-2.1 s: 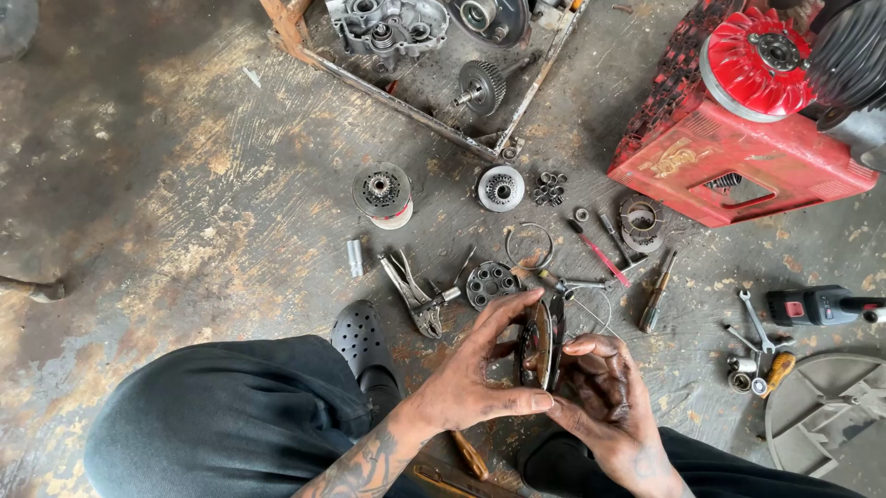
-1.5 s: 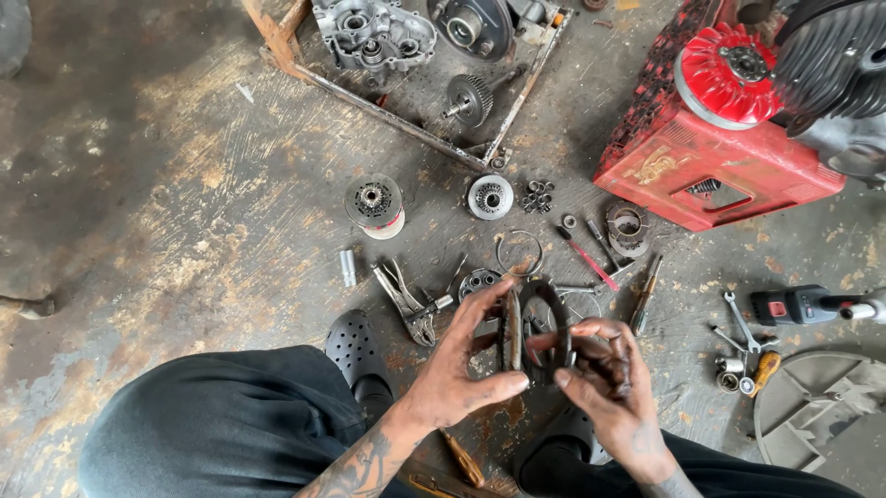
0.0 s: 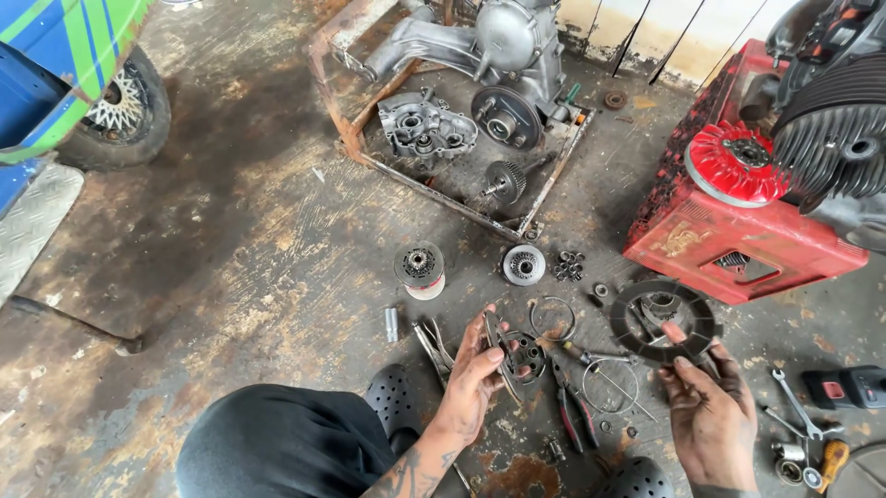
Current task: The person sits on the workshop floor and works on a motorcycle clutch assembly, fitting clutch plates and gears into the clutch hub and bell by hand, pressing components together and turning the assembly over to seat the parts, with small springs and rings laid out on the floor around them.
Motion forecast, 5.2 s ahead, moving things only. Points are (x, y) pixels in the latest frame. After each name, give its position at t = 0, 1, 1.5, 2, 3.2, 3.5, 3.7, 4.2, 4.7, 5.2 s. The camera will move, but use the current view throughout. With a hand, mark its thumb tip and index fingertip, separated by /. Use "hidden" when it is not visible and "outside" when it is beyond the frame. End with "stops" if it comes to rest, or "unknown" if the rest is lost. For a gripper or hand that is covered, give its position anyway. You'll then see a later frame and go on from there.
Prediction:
dark tabbed clutch friction plate: (663, 321) (557, 321) (502, 356) (478, 343) (466, 341) stops
grey steel clutch plate: (503, 358) (115, 259) (325, 283) (381, 274) (420, 291) (427, 296) (429, 298) (446, 290) (445, 292) (457, 257)
brown clutch friction plate: (498, 360) (371, 307) (320, 285) (378, 276) (416, 294) (422, 298) (424, 301) (442, 292) (440, 294) (424, 266)
left hand: (500, 354)/(494, 304) (46, 294)/(104, 187) (308, 268)/(331, 252) (378, 273)/(389, 250) (405, 281)/(430, 271) (410, 281)/(434, 272) (411, 286)/(439, 279) (442, 329)/(438, 293) (428, 298)/(447, 295) (408, 270)/(415, 269)
right hand: (691, 370)/(710, 343) (590, 359)/(595, 324) (524, 373)/(531, 350) (494, 352)/(503, 328) (421, 329)/(423, 258) (427, 346)/(428, 261) (425, 342)/(430, 262) (438, 328)/(434, 250) (442, 325)/(424, 254) (461, 302)/(459, 222)

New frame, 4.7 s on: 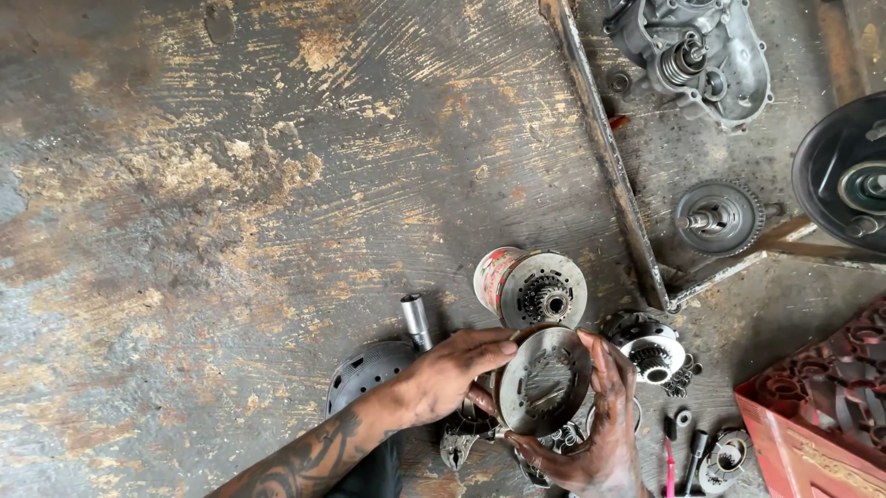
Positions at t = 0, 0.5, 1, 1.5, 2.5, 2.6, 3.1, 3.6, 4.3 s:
grey steel clutch plate: (544, 382) (613, 371) (601, 347) (562, 296) (557, 292) stops
brown clutch friction plate: (534, 378) (537, 315) (550, 290) (547, 293) (547, 291) (547, 288) hidden hidden hidden
left hand: (505, 353)/(517, 339) (506, 297)/(517, 300) (517, 277)/(523, 261) (513, 276)/(527, 260) (511, 275)/(526, 252) (511, 274)/(526, 251) (514, 278)/(525, 256) (502, 289)/(513, 265) (502, 293)/(508, 276)
right hand: (510, 427)/(587, 356) (564, 426)/(672, 339) (557, 393)/(663, 318) (519, 336)/(600, 259) (515, 320)/(570, 252) (515, 316)/(568, 251) (522, 318)/(569, 250) (525, 327)/(556, 240) (526, 323)/(559, 241)

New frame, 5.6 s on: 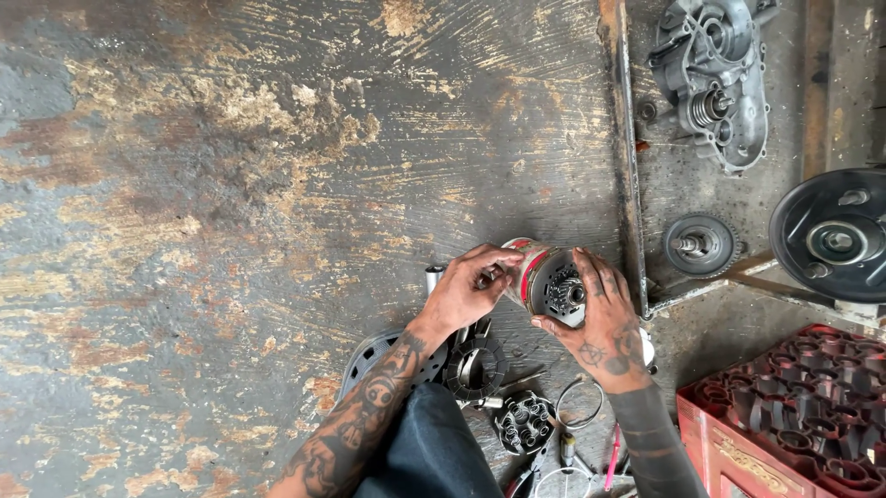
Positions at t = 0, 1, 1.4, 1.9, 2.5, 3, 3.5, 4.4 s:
right hand: (531, 321)/(576, 249) (532, 317)/(577, 238) (567, 301)/(600, 274) (579, 311)/(579, 278) (566, 317)/(589, 271) (561, 307)/(584, 277) stops

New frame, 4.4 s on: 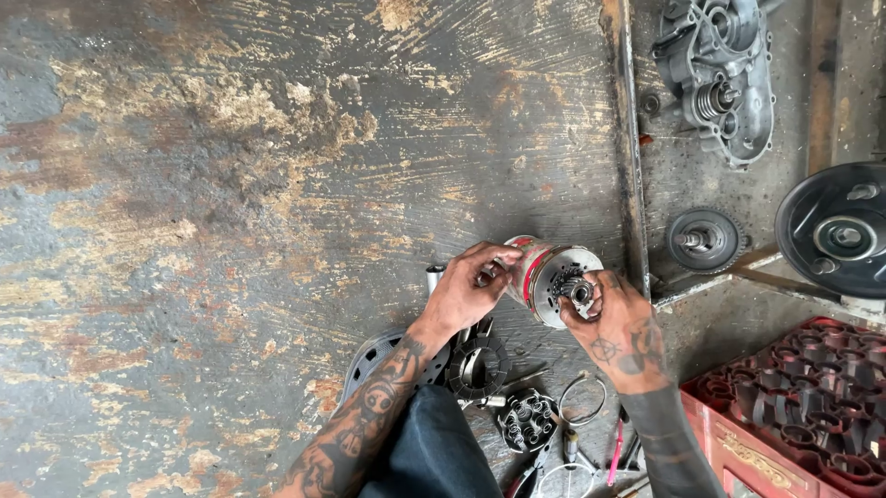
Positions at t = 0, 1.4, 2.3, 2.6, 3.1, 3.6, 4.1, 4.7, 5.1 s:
dark tabbed clutch friction plate: (478, 367) (478, 367) (478, 367) (478, 367) (478, 367) (478, 367) (478, 367) (468, 364) (607, 364)
grey steel clutch plate: (568, 288) (568, 286) (566, 287) (565, 287) (560, 290) (548, 282) (537, 278) stops
clutch hub with centre gear: (576, 290) (577, 292) (574, 290) (573, 290) (569, 292) (554, 285) (543, 284) stops
left hand: (505, 279)/(519, 256) (535, 273)/(543, 260) (521, 280)/(530, 259) (524, 287)/(533, 266) (523, 291)/(536, 264) (510, 278)/(518, 249) (503, 278)/(513, 251) stops
right hand: (561, 302)/(588, 276) (561, 296)/(586, 273) (561, 298)/(582, 276) (562, 297)/(586, 274) (556, 302)/(581, 279) (564, 305)/(602, 281) (529, 346)/(554, 331) (475, 377)/(487, 366) (612, 414)/(633, 403)

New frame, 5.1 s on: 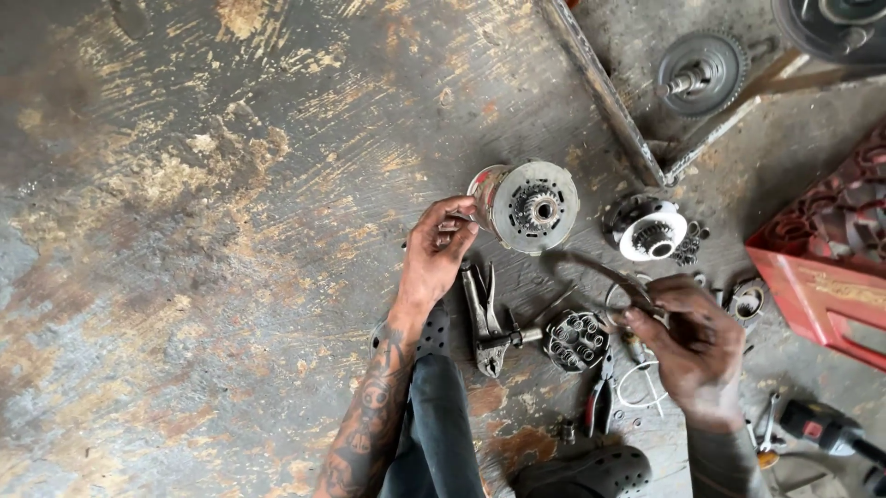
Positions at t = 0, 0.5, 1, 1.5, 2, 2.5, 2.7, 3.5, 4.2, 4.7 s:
dark tabbed clutch friction plate: (605, 281) (533, 217) (530, 220) (711, 228) (766, 424) (608, 318) (545, 253) (527, 253) stops
clutch hub with centre gear: (540, 209) (540, 209) (540, 209) (540, 209) (540, 209) (540, 209) (540, 209) (540, 209) (540, 209) (538, 254)
left hand: (475, 231)/(471, 201) (482, 224)/(476, 205) (483, 227)/(481, 210) (456, 246)/(457, 224) (459, 259)/(468, 233) (494, 251)/(497, 234) (489, 246)/(494, 228) (486, 250)/(484, 224) (480, 252)/(477, 230) (477, 255)/(475, 233)
right hand: (636, 326)/(655, 307) (554, 255)/(536, 250) (541, 261)/(526, 249) (730, 261)/(770, 264) (806, 456)/(799, 453) (575, 371)/(586, 343) (509, 300)/(516, 281) (495, 281)/(543, 213) (518, 265)/(550, 229) (528, 269)/(538, 240)

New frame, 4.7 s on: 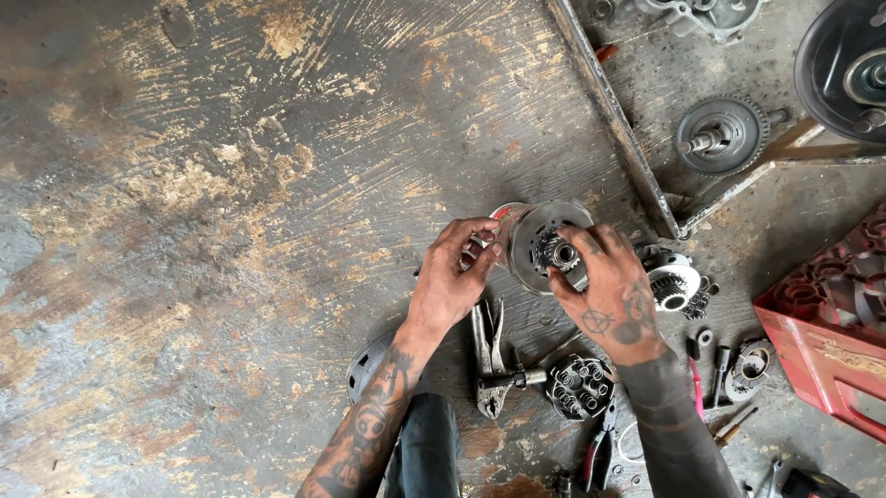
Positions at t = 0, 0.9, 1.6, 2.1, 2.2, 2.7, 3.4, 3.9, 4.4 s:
dark tabbed clutch friction plate: (554, 248) (576, 222) stops
clutch hub with centre gear: (561, 253) (583, 225) stops
clutch bell with round holes: (580, 386) (580, 386) (576, 362) (569, 367) (570, 365) (573, 362) (578, 320) (570, 301) (591, 301)
bunch of small springs and cups: (581, 385) (581, 385) (560, 361) (557, 367) (559, 364) (566, 360) (583, 319) hidden hidden
left hand: (498, 248)/(497, 226) (489, 285)/(491, 267) (492, 301)/(497, 284) (515, 318)/(520, 299) (518, 319)/(522, 298) (519, 318)/(522, 299) (568, 291)/(555, 290) (584, 287)/(558, 276) (602, 337)/(602, 261)
right hand: (549, 267)/(562, 238) (557, 403)/(626, 367) (542, 387)/(611, 338) (538, 387)/(594, 338) (540, 384)/(597, 334) (541, 381)/(601, 330) (538, 336)/(619, 288) (535, 324)/(621, 286) (540, 336)/(624, 297)

